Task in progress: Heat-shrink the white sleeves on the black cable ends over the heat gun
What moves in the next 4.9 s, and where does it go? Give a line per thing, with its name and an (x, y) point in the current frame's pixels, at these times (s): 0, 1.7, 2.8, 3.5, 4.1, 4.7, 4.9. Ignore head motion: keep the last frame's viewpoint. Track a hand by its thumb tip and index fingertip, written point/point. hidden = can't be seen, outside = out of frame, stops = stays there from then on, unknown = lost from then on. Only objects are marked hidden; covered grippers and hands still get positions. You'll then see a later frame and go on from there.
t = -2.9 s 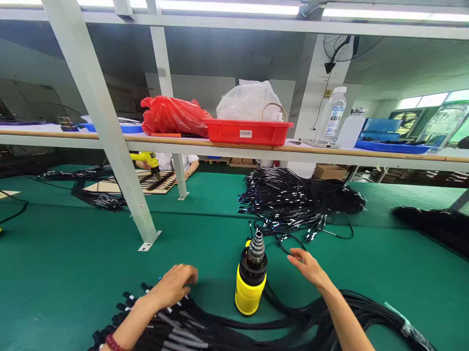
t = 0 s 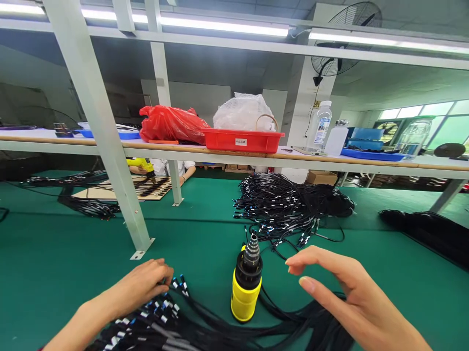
black cable with white sleeve: hidden (261, 283) (255, 235) stops
left hand: (167, 285)/(165, 291) (238, 280)/(234, 291) (245, 228)/(233, 245) (245, 228)/(237, 241) (243, 224)/(236, 246) (244, 225)/(235, 245) (243, 227)/(239, 242)
right hand: (302, 278)/(289, 263) (275, 294)/(258, 277) (263, 232)/(272, 240) (263, 232)/(271, 238) (266, 229)/(266, 242) (267, 232)/(265, 240) (267, 233)/(265, 240)

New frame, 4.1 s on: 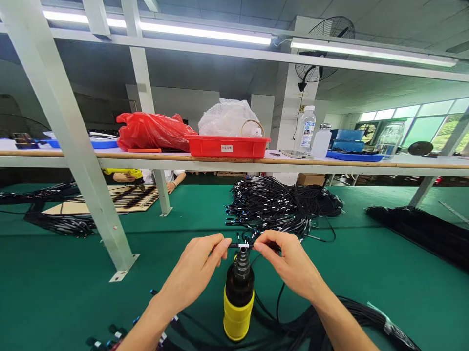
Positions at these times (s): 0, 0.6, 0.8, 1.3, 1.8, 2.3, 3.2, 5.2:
left hand: (231, 238)/(224, 263) (231, 239)/(223, 262) (231, 241)/(227, 258) (231, 242)/(230, 250) (231, 241)/(225, 256) (230, 242)/(226, 253) (230, 240)/(221, 268) unknown
right hand: (255, 240)/(256, 255) (257, 244)/(255, 252) (257, 245)/(254, 253) (257, 245)/(254, 249) (255, 243)/(255, 254) (255, 243)/(258, 253) (256, 242)/(262, 264) (254, 299)/(241, 283)

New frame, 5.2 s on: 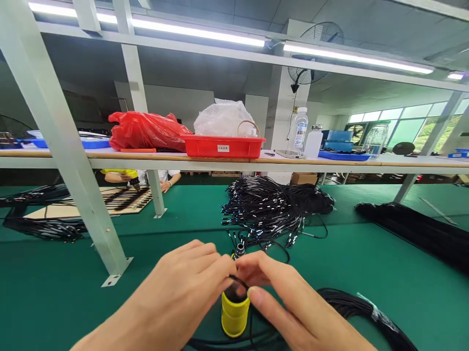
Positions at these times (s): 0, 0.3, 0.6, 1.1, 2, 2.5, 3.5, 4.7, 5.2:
black cable with white sleeve: (239, 281) (242, 262) (243, 258) (244, 246) (242, 244) stops
right hand: (252, 292)/(240, 277) (255, 259)/(264, 273) (252, 253)/(265, 264) (251, 243)/(263, 252) (250, 243)/(259, 249) (249, 244)/(258, 249) (252, 244)/(249, 248) (253, 244)/(251, 248) (250, 242)/(252, 253)

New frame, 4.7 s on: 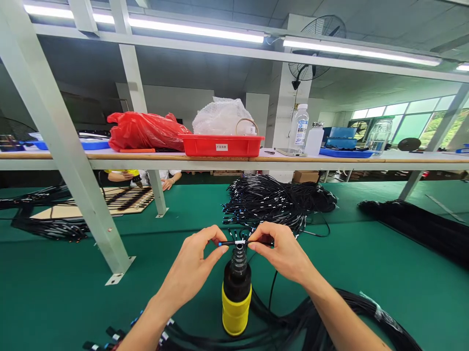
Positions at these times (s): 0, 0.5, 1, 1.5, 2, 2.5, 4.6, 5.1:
left hand: (228, 243)/(225, 248) (226, 241)/(221, 255) (226, 237)/(218, 263) (225, 236)/(218, 262) (227, 238)/(224, 249) (225, 238)/(216, 265) unknown
right hand: (252, 244)/(250, 248) (249, 241)/(251, 252) (250, 238)/(254, 257) (250, 239)/(254, 260) (250, 240)/(255, 254) (253, 247)/(258, 264) (288, 263)/(284, 258) (245, 326)/(239, 297)

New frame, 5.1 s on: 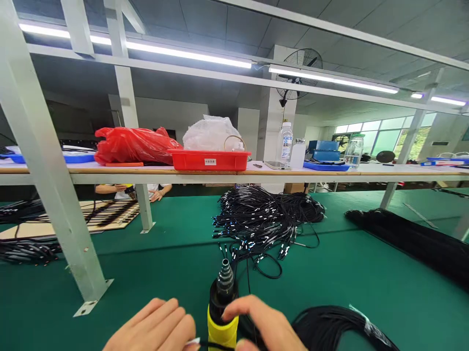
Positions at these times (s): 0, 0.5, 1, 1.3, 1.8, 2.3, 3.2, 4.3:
black cable with white sleeve: hidden (227, 290) (227, 265) (227, 262) stops
right hand: outside/(223, 321) (241, 283)/(247, 298) (236, 260)/(242, 276) (237, 258)/(241, 271) (237, 258)/(240, 267) (237, 258)/(239, 266) (240, 259)/(235, 267) (240, 259)/(235, 267)

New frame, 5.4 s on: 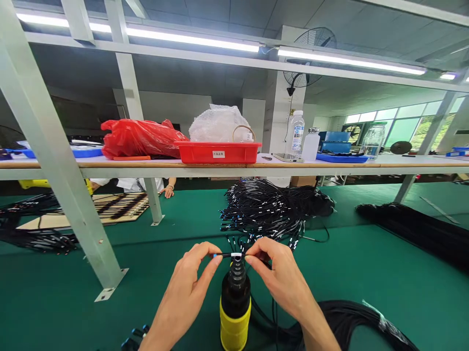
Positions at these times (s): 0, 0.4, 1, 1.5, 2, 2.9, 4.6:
left hand: (221, 255)/(222, 263) (223, 249)/(219, 275) (224, 254)/(226, 254) (220, 250)/(215, 278) (223, 252)/(215, 280) (178, 299)/(186, 292) (227, 323)/(218, 341)
right hand: (250, 254)/(248, 264) (252, 256)/(249, 266) (253, 255)/(250, 263) (252, 254)/(250, 270) (252, 251)/(255, 275) (273, 253)/(270, 250) (247, 350)/(233, 324)

